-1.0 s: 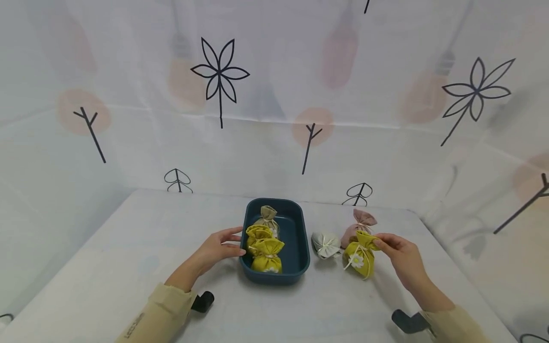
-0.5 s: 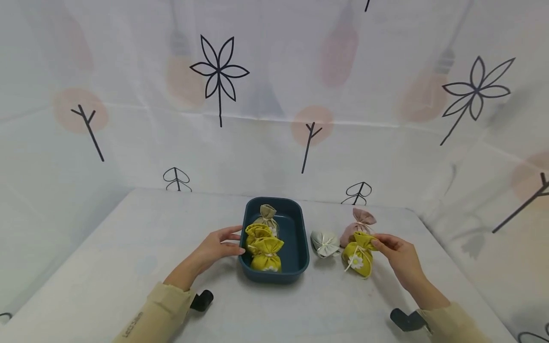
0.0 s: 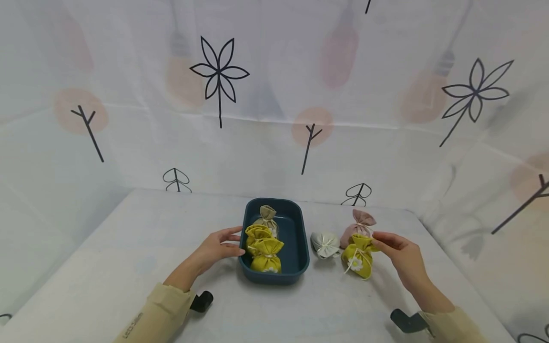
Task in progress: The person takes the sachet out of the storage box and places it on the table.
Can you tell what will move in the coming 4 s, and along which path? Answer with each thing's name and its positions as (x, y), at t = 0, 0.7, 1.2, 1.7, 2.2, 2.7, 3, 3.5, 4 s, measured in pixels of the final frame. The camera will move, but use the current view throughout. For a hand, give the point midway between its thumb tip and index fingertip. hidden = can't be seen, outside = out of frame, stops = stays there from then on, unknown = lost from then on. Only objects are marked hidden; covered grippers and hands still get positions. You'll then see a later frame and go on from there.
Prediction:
right hand: (383, 237) (377, 236) (364, 234) (351, 231) (339, 228) (326, 224) (322, 221) (311, 212) (301, 204)

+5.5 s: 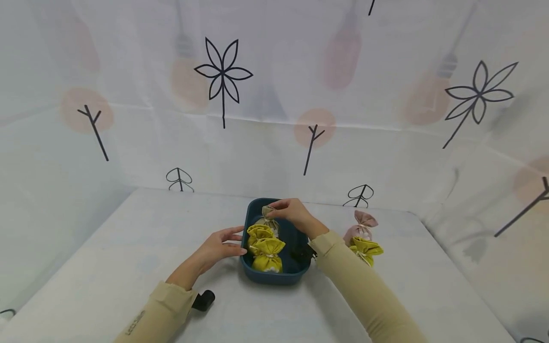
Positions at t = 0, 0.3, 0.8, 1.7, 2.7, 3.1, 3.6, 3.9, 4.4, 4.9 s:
khaki fabric sachet: (269, 222) (269, 222) (270, 219) (279, 212) (299, 227) (308, 235) (318, 246) (322, 250) (330, 256) (334, 264)
right hand: (275, 212) (277, 211) (281, 205) (293, 196) (320, 209) (331, 218) (340, 229) (347, 235) (356, 240) (356, 246)

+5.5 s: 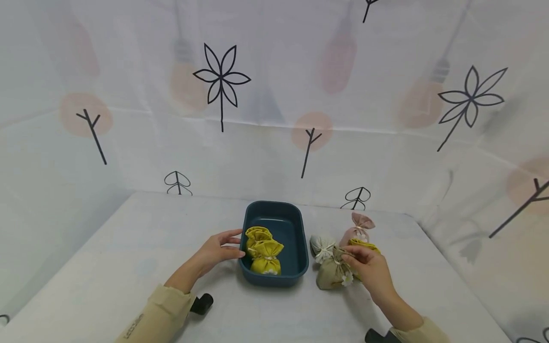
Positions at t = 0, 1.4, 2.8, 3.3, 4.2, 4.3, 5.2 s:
right hand: (351, 252) (346, 243) (315, 235) (306, 230) (288, 221) (286, 221) (268, 222)

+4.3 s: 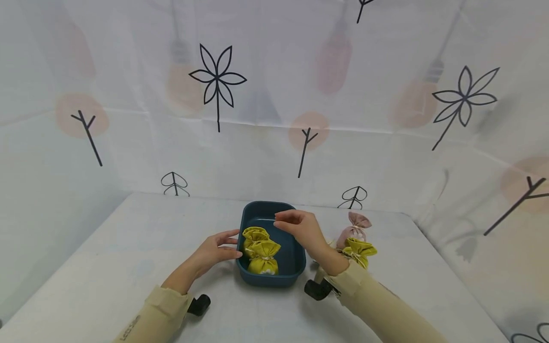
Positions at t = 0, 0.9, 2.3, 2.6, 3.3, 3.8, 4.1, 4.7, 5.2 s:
yellow fabric sachet: (254, 237) (254, 237) (257, 236) (260, 232) (267, 223) (272, 221) (277, 224) (292, 236) (313, 246)
right hand: (283, 220) (265, 222) (268, 224) (272, 219) (281, 207) (288, 200) (294, 201) (312, 214) (334, 224)

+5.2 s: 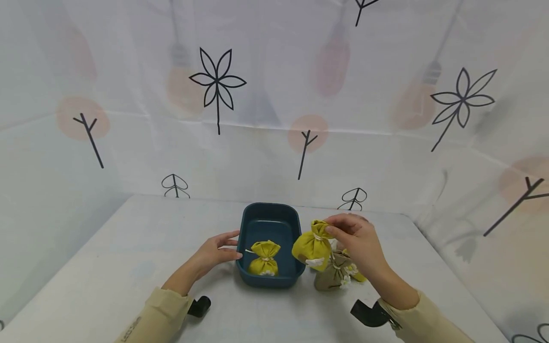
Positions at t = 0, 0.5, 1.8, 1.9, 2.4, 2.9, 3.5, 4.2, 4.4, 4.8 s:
yellow fabric sachet: (312, 247) (331, 247) (369, 269) (371, 270) (378, 274) (387, 277) (392, 271) (387, 256) stops
right hand: (333, 225) (354, 229) (395, 249) (397, 250) (406, 255) (415, 262) (420, 254) (410, 240) (408, 238) (403, 238)

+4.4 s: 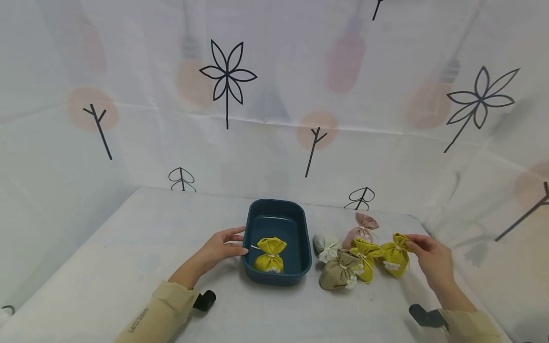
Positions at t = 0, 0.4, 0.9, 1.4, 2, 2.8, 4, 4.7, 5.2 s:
right hand: (415, 240) (411, 239) (413, 239) (419, 241) (411, 243) (391, 239) (361, 233) (340, 227) (324, 224)

